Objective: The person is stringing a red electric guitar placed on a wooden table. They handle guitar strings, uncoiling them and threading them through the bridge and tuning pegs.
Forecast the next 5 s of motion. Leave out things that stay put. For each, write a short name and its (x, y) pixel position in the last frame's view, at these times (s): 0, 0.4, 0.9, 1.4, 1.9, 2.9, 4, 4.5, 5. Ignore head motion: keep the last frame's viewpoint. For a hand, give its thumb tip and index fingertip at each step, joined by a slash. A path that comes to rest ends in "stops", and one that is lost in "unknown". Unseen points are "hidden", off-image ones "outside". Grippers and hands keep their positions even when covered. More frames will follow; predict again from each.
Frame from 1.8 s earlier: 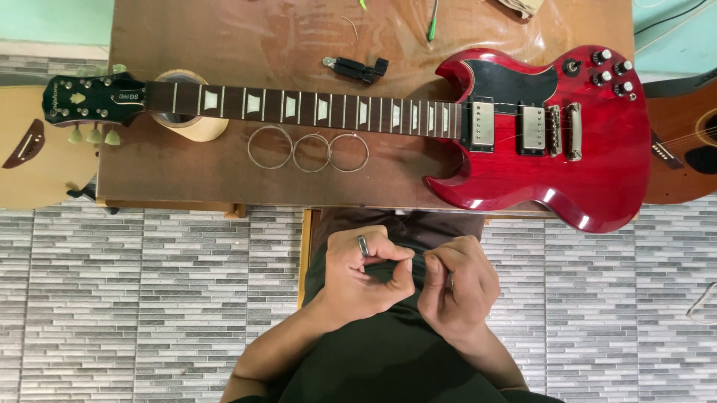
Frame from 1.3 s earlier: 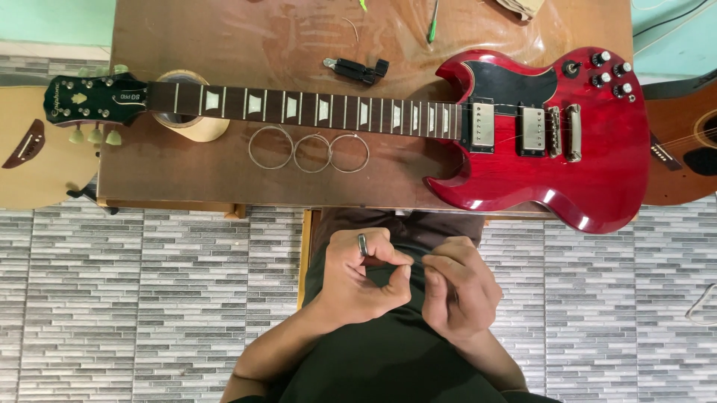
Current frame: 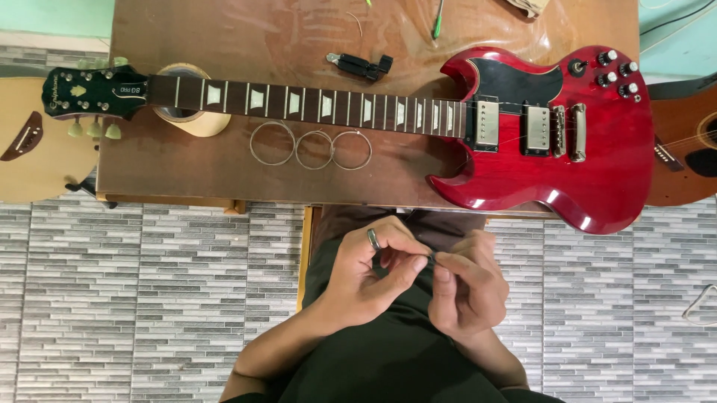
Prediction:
thin uncoiled guitar string: (431, 259) (438, 255) (440, 263) (416, 253) (423, 233) (411, 243) (413, 257) (409, 259) (408, 268)
left hand: (426, 259)/(427, 260) (431, 259)/(429, 254) (431, 264)/(435, 260) (416, 259)/(416, 254) (417, 231)/(424, 230) (404, 246)/(407, 246) (409, 262)/(410, 255) (407, 262)/(405, 259) (401, 268)/(393, 269)
right hand: (442, 266)/(443, 261) (445, 263)/(450, 263) (453, 266)/(446, 265) (425, 249)/(417, 252) (431, 234)/(426, 231) (419, 243)/(415, 246) (419, 255)/(416, 257) (414, 258)/(413, 260) (416, 269)/(414, 265)

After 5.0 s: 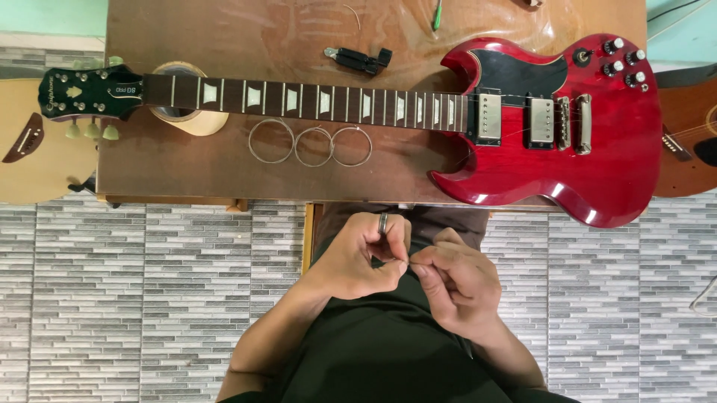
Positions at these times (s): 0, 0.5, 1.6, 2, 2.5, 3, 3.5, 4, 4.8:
thin uncoiled guitar string: (409, 264) (413, 260) (410, 211) (419, 216) (418, 238) (417, 257) (419, 264) (420, 253) (429, 250)
left hand: (401, 264)/(393, 265) (406, 263)/(395, 263) (403, 203)/(409, 203) (416, 214)/(414, 209) (411, 233)/(410, 229) (403, 249)/(399, 246) (404, 249)/(400, 245) (405, 237)/(398, 236) (414, 234)/(407, 234)
right hand: (417, 265)/(415, 261) (420, 262)/(419, 258) (395, 226)/(403, 216) (417, 223)/(411, 222) (426, 238)/(422, 236) (419, 260)/(427, 257) (429, 272)/(430, 266) (425, 265)/(426, 257) (444, 262)/(437, 255)

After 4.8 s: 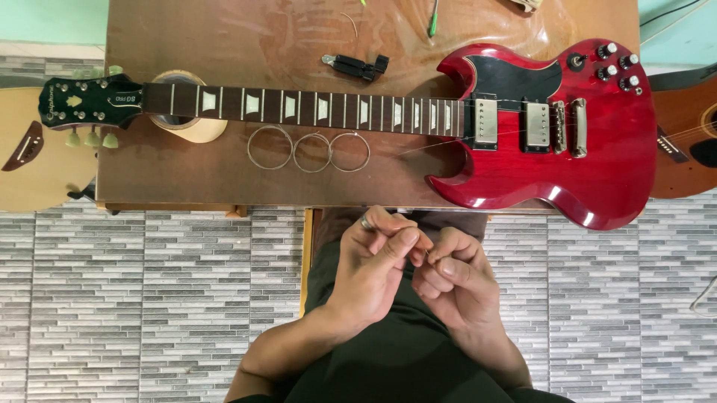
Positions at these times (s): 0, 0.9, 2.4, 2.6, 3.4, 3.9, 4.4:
thin uncoiled guitar string: (427, 253) (427, 275) (374, 167) (371, 159) (371, 167) (436, 153) (498, 278)
left hand: (412, 237)/(405, 238) (405, 269)/(402, 264) (171, 242)/(131, 218) (249, 239)/(211, 188) (186, 220)/(192, 205) (277, 200)/(280, 192) (496, 278)/(479, 252)
right hand: (442, 266)/(434, 259) (431, 280)/(438, 274) (284, 219)/(281, 222) (262, 217)/(258, 214) (569, 126)/(574, 122) (607, 139)/(602, 134) (463, 281)/(463, 274)

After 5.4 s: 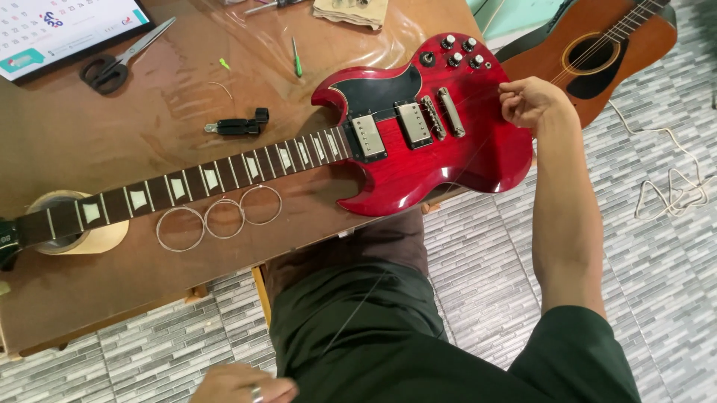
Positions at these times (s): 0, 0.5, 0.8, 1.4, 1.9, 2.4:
thin uncoiled guitar string: (409, 241) (402, 250) (400, 246) (399, 217) (311, 231) (317, 237)
right hand: (499, 88)/(508, 85) (463, 107)/(463, 102) (505, 98)/(511, 97) (416, 218)/(414, 219) (343, 236)/(330, 230) (321, 242)/(309, 238)

